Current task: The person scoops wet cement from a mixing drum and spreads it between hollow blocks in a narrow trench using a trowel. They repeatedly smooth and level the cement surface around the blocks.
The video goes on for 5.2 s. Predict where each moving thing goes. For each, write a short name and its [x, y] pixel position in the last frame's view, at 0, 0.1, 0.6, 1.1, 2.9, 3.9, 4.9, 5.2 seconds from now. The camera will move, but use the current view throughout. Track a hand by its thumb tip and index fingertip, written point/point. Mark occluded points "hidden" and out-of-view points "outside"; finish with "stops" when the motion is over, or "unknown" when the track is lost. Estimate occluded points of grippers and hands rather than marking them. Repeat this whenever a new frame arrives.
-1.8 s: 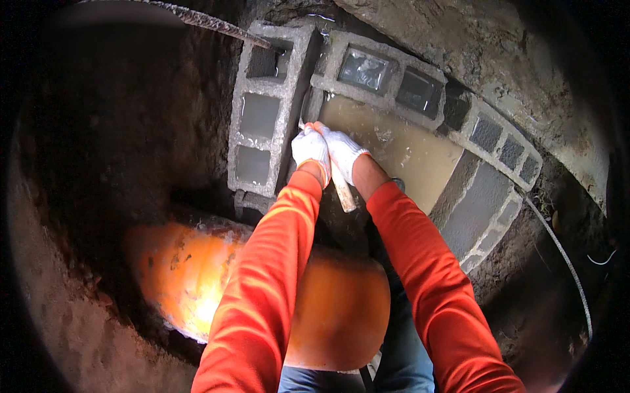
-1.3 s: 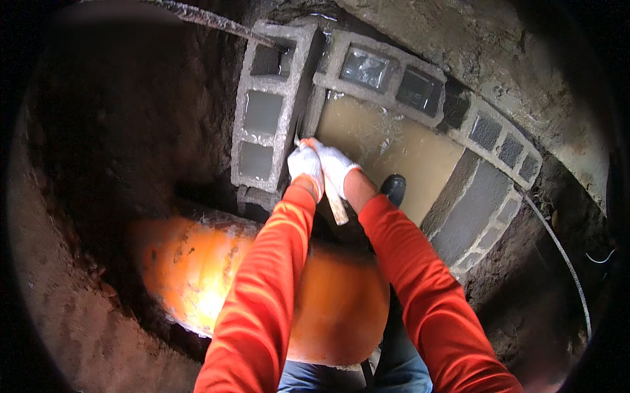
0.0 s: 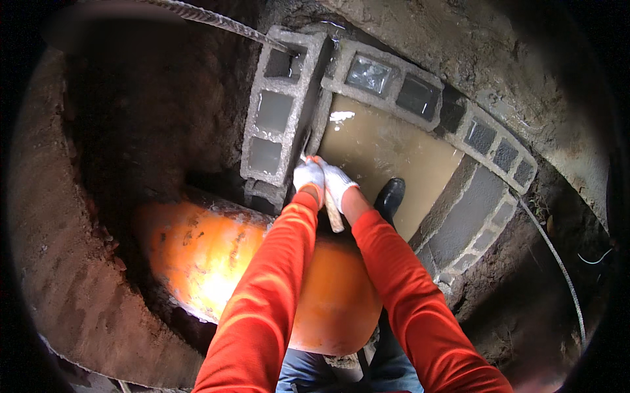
wooden-handled metal trowel: [306, 158] [331, 151] [316, 130] [331, 138] hidden [338, 112] [335, 128] [338, 127]
left hand: [327, 147]/[333, 157] [334, 149]/[337, 162] [328, 126]/[340, 134] [332, 138]/[336, 149] [284, 247]/[262, 224] [254, 272]/[233, 251] [309, 254]/[301, 231] [330, 203]/[328, 187]
right hand: [332, 150]/[321, 158] [338, 150]/[326, 157] [335, 126]/[322, 138] [340, 137]/[328, 145] unknown

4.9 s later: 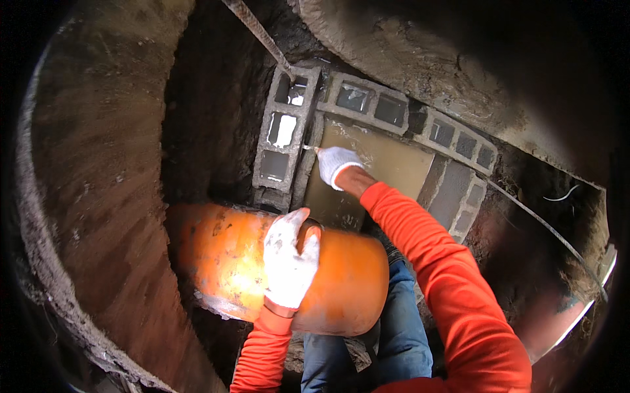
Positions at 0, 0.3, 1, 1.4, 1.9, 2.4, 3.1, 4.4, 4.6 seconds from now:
wooden-handled metal trowel: [309, 148] [310, 149] [299, 167] [297, 155] [316, 147] [313, 146] [307, 150] [326, 157] [312, 140]
left hand: [312, 232]/[304, 214] [318, 199]/[313, 190] [305, 169]/[316, 177] [295, 155]/[303, 165] [329, 149]/[338, 158] [319, 146]/[328, 154] [318, 149]/[327, 159] [325, 164]/[327, 174] [321, 143]/[331, 153]
right hand: [324, 158]/[325, 157] [317, 154]/[322, 158] [316, 181]/[319, 179] [304, 165]/[306, 166] [343, 169]/[341, 158] [327, 171]/[328, 163] [327, 165]/[327, 157] [335, 185]/[335, 169] [328, 160]/[329, 150]

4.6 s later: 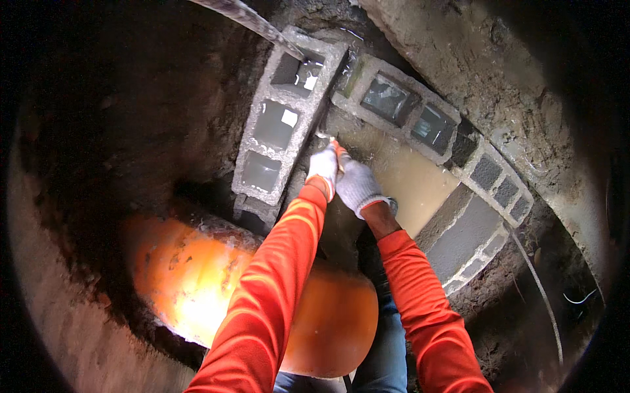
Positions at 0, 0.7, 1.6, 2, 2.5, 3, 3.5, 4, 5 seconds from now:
wooden-handled metal trowel: [326, 138] [340, 144] [395, 196] [397, 165] [368, 152] [364, 157] [385, 197] [387, 164] [349, 170]
left hand: [337, 143]/[346, 156] [344, 151]/[348, 169] [290, 258]/[283, 225] [205, 305]/[186, 276] [210, 307]/[193, 276] [211, 304]/[193, 277] [217, 296]/[202, 272] [205, 290]/[182, 262] [216, 284]/[189, 254]
right hand: [341, 169]/[344, 155] [348, 182]/[353, 164] [400, 236]/[404, 229] [411, 186]/[417, 188] [378, 171]/[385, 164] [376, 184]/[383, 172] [398, 232]/[407, 217] [417, 228]/[434, 199] [376, 222]/[381, 232]

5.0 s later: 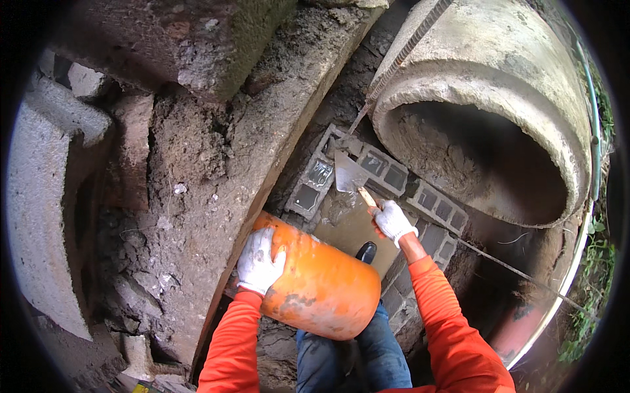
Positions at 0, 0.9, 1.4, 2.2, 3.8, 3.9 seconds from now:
wooden-handled metal trowel: [358, 188] [353, 168] [376, 239] [341, 240] [383, 213] [382, 211]
left hand: [283, 248]/[270, 226] [282, 249]/[269, 228] [275, 251]/[265, 230] [262, 254]/[245, 232] [286, 251]/[274, 232] [287, 250]/[275, 231]
right hand: [372, 210]/[374, 218] [363, 175]/[377, 191] [383, 259]/[387, 257] [342, 247]/[344, 246] [400, 243]/[404, 238] [399, 243]/[404, 236]

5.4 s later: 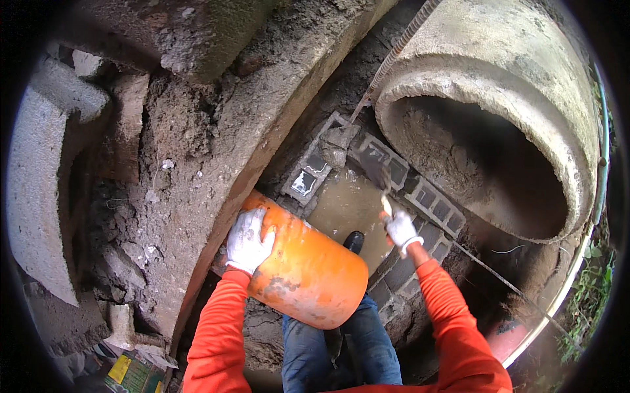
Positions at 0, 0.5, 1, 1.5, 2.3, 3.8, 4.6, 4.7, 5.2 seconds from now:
wooden-handled metal trowel: [383, 193] [345, 204] [365, 184] [385, 170] [354, 206] [356, 168] [359, 165] [366, 157] [359, 217]
left hand: [273, 228]/[263, 209] [276, 228]/[265, 209] [279, 229]/[267, 208] [277, 231]/[265, 209] [276, 229]/[267, 208] [273, 231]/[261, 209] [270, 229]/[262, 208] [275, 227]/[268, 207] [256, 232]/[251, 211]
right hand: [381, 213]/[387, 219] [343, 225]/[347, 234] [371, 201]/[380, 198] [385, 180]/[390, 184] [354, 224]/[361, 226] [362, 181]/[364, 168] [365, 189]/[367, 176] [376, 174]/[375, 167] [363, 227]/[362, 231]

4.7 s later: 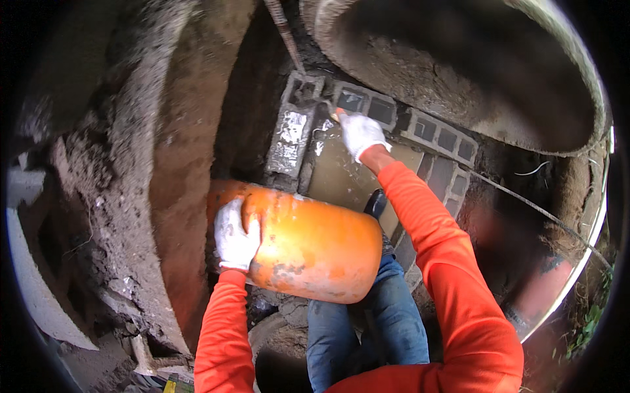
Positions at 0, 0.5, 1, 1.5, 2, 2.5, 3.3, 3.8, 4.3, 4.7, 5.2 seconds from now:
wooden-handled metal trowel: [330, 108] [353, 172] [330, 161] [339, 160] [352, 117] [380, 140] [435, 195] [489, 217] [444, 214] [381, 149] [308, 109]
left hand: [255, 217]/[240, 199] [235, 229]/[223, 209] [234, 233]/[215, 213] [243, 227]/[226, 209] [263, 216]/[246, 196] [268, 306]/[260, 293] [295, 343]/[296, 334] [304, 318]/[308, 321] [280, 299]/[275, 292] [178, 333]/[133, 338] [191, 327]/[142, 322]
right hand: [346, 121]/[344, 115] [359, 182]/[361, 186] [331, 162]/[331, 170] [345, 168]/[343, 175] [365, 131]/[366, 119] [420, 226]/[423, 235] [431, 217]/[435, 210] [488, 246]/[489, 234] [444, 249]/[447, 228] [402, 171]/[390, 145] [328, 136]/[319, 113]

